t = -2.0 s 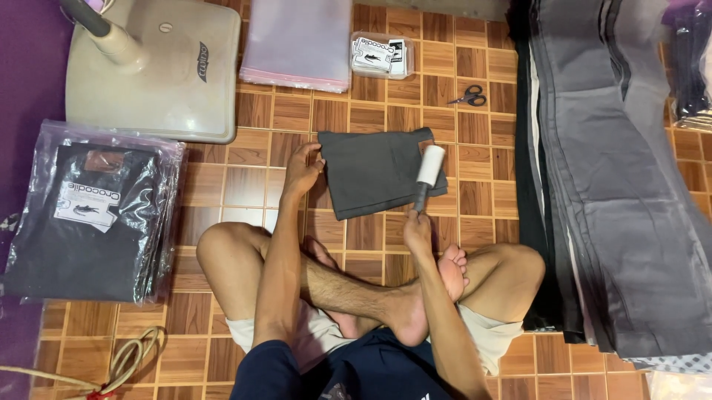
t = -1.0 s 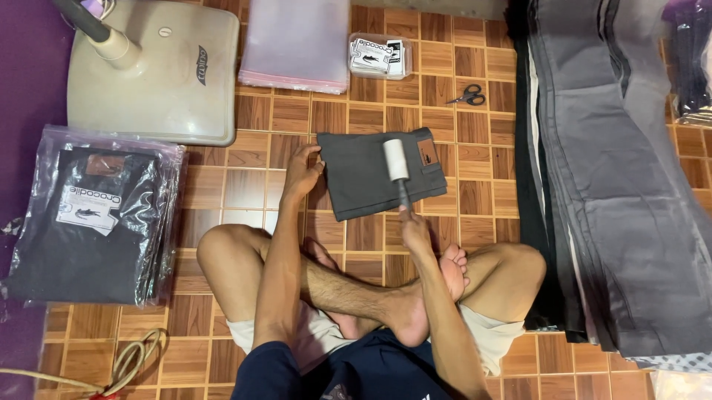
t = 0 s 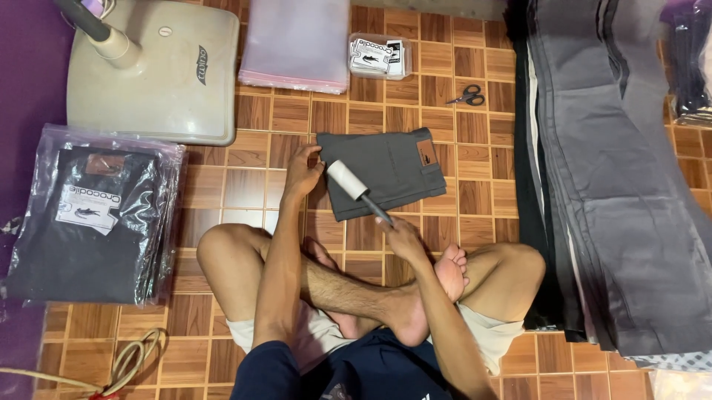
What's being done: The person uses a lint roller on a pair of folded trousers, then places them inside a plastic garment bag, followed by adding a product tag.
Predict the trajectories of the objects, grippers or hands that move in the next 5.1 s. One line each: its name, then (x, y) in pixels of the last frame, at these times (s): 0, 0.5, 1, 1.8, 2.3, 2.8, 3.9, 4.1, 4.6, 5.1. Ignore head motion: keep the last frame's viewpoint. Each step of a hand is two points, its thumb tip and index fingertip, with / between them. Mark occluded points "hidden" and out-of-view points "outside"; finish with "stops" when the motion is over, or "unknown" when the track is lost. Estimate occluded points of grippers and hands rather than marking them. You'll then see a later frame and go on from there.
white lint roller with grey handle: (357, 190) (439, 180) (344, 204) (424, 202) (439, 181) (424, 166) (373, 210) (405, 205) (428, 186) (429, 185)
dark grey folded trousers with brown patch: (382, 173) (378, 173) (381, 175) (380, 176) (396, 185) (377, 188) (381, 152) stops
left hand: (323, 163)/(321, 148) (327, 162)/(317, 143) (327, 154)/(318, 151) (328, 165)/(322, 158) (347, 174)/(340, 166) (358, 209)/(346, 206) (349, 185)/(342, 186) (351, 184)/(344, 185) (336, 189)/(340, 185) (342, 189)/(345, 180)
right hand: (378, 225)/(384, 239) (417, 202)/(408, 216) (366, 241)/(376, 255) (393, 221)/(389, 239) (426, 209)/(422, 213) (414, 200)/(414, 193) (371, 234)/(372, 251) (397, 226)/(395, 235) (420, 205)/(420, 202) (414, 202)/(418, 203)

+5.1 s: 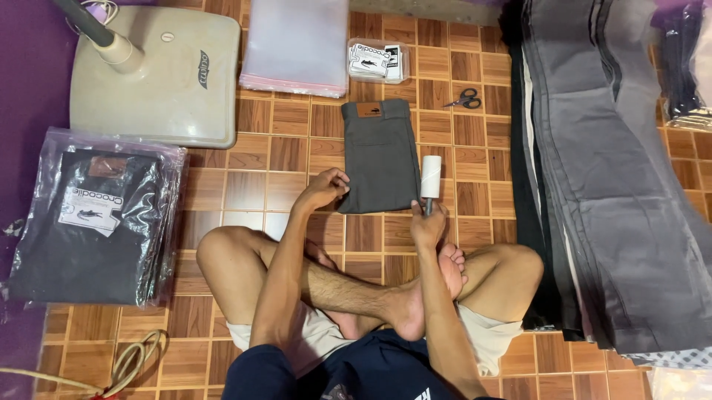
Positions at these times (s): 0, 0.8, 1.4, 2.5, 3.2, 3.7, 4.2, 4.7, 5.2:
white lint roller with grey handle: (431, 186) (406, 188) (410, 194) (474, 217) (450, 197) (458, 183) (489, 186) (492, 170) (489, 174)
dark grey folded trousers with brown patch: (380, 157) (377, 158) (375, 159) (396, 191) (383, 184) (375, 209) (373, 199) (373, 176) (382, 174)
left hand: (345, 190)/(348, 181) (348, 196)/(342, 196) (353, 168)/(343, 158) (367, 225)/(374, 223) (363, 171)/(352, 149) (338, 195)/(332, 192) (296, 192)/(279, 145) (322, 193)/(328, 166) (383, 211)/(385, 206)
right hand: (416, 203)/(420, 203) (406, 205)/(413, 202) (400, 210)/(397, 212) (446, 266)/(437, 250) (414, 214)/(427, 214) (431, 223)/(426, 210) (449, 207)/(444, 193) (479, 193)/(483, 187) (473, 202)/(481, 198)

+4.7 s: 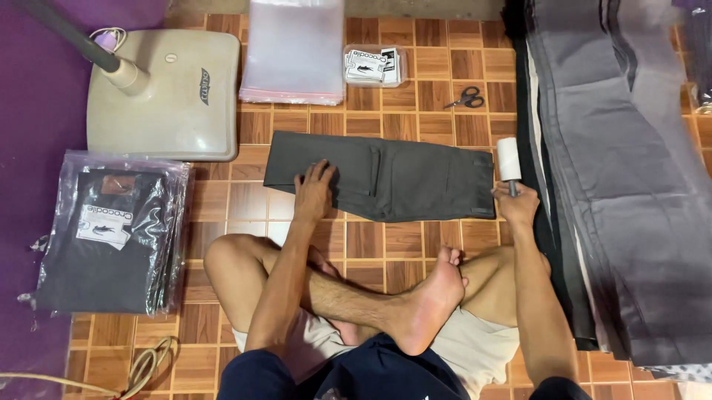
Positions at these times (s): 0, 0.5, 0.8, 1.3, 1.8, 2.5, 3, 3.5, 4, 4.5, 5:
white lint roller with grey handle: (510, 167) (506, 172) (504, 177) (519, 172) (521, 160) (537, 167) (547, 173) (526, 174) (448, 176) (487, 179) (515, 186)
dark grey folded trousers with brown patch: (382, 178) (390, 176) (389, 177) (392, 188) (393, 170) (397, 182) (401, 189) (399, 189) (400, 192) stops
left hand: (330, 197)/(335, 169) (390, 214)/(391, 209) (391, 206)/(386, 209) (385, 235)/(394, 224) (395, 218)/(392, 215) (398, 218)/(394, 209) (397, 230)/(391, 215) (397, 232)/(393, 220) (415, 243)/(429, 234) (409, 244)/(424, 239) (379, 193)/(379, 179)
right hand: (496, 192)/(500, 185) (487, 201)/(497, 198) (489, 205)/(495, 205) (509, 194)/(514, 191) (507, 178)/(511, 176) (514, 182)/(514, 188) (514, 191)/(519, 197) (520, 194)/(519, 202) (457, 202)/(458, 201) (476, 203)/(473, 216) (488, 208)/(515, 211)

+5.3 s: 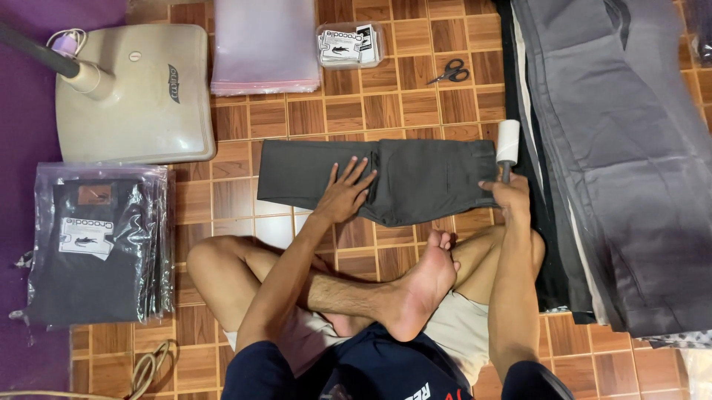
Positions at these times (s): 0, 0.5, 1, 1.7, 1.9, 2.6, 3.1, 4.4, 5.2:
white lint roller with grey handle: (507, 149) (485, 110) (304, 183) (351, 162) (399, 151) (456, 161) (426, 133) (412, 58) (412, 58)
dark grey folded trousers with brown patch: (379, 179) (372, 178) (320, 176) (307, 177) (309, 176) (377, 189) (380, 197) (379, 201) (397, 170)
left hand: (365, 192)/(373, 174) (357, 170)/(365, 156) (274, 177)/(267, 168) (263, 172)/(238, 160) (263, 170)/(240, 159) (327, 193)/(324, 206) (345, 184)/(336, 202) (331, 169)/(324, 170) (337, 175)/(335, 161)
right hand: (483, 182)/(495, 181) (444, 150)/(457, 155) (293, 220)/(307, 225) (353, 184)/(354, 194) (387, 170)/(381, 177) (430, 177)/(437, 175) (406, 158)/(419, 151) (399, 152)/(421, 138) (385, 215)/(367, 198)

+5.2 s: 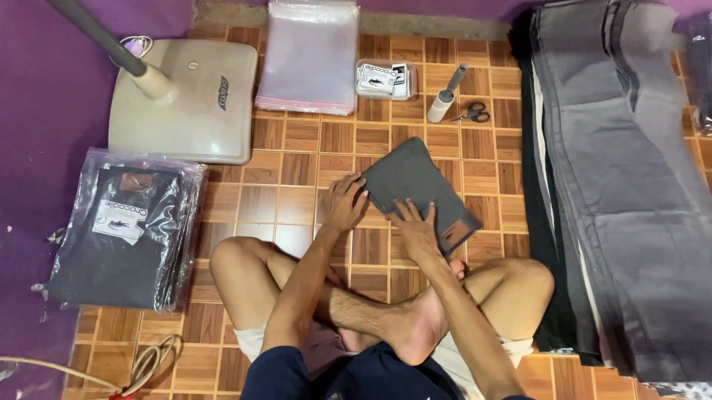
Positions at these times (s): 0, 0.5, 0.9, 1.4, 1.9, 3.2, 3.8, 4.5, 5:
dark grey folded trousers with brown patch: (421, 196) (436, 179) (445, 183) stops
clear plastic garment bag: hidden hidden hidden hidden (309, 56) (311, 60) (305, 212) (304, 201) (303, 201)
left hand: (365, 194)/(364, 181) (368, 198)/(366, 188) (366, 191)/(367, 187) (318, 128)/(313, 109) (303, 112)/(310, 109) (294, 89)/(292, 91) (366, 212)/(362, 208) (365, 197)/(352, 203) (362, 212)/(353, 204)
right hand: (405, 238)/(389, 219) (426, 204)/(433, 201) (432, 183)/(424, 194) (434, 171)/(428, 172) (433, 170)/(426, 172) (435, 170)/(414, 166) (366, 218)/(366, 214) (360, 215)/(357, 224) (367, 216)/(369, 198)

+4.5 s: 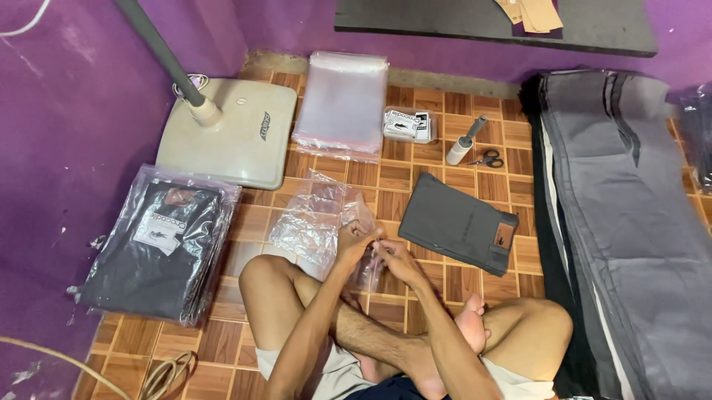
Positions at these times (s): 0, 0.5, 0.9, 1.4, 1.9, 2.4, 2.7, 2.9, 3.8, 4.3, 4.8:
dark grey folded trousers with brown patch: (457, 223) (457, 223) (457, 223) (457, 223) (457, 223) (457, 223) (457, 223) (451, 220) (450, 230) (470, 227) (415, 256)
clear plastic garment bag: (324, 228) (322, 229) (330, 226) (340, 224) (346, 221) (330, 225) (326, 221) (331, 222) (336, 222) (343, 221) (344, 219)
left hand: (380, 230)/(368, 235) (376, 243)/(370, 234) (370, 239)/(379, 238) (361, 237)/(361, 211) (362, 235)/(375, 220) (362, 234)/(369, 206) (357, 233)/(368, 219) (361, 233)/(374, 223) (359, 236)/(373, 221) (354, 231)/(358, 204) (365, 240)/(376, 208)
right hand: (375, 245)/(371, 254) (380, 250)/(383, 233) (390, 242)/(395, 229) (405, 237)/(401, 235) (406, 236)/(401, 230) (387, 241)/(382, 227) (428, 217)/(430, 206) (434, 220)/(457, 190) (434, 251)/(456, 216) (464, 241)/(475, 219) (435, 266)/(421, 249)

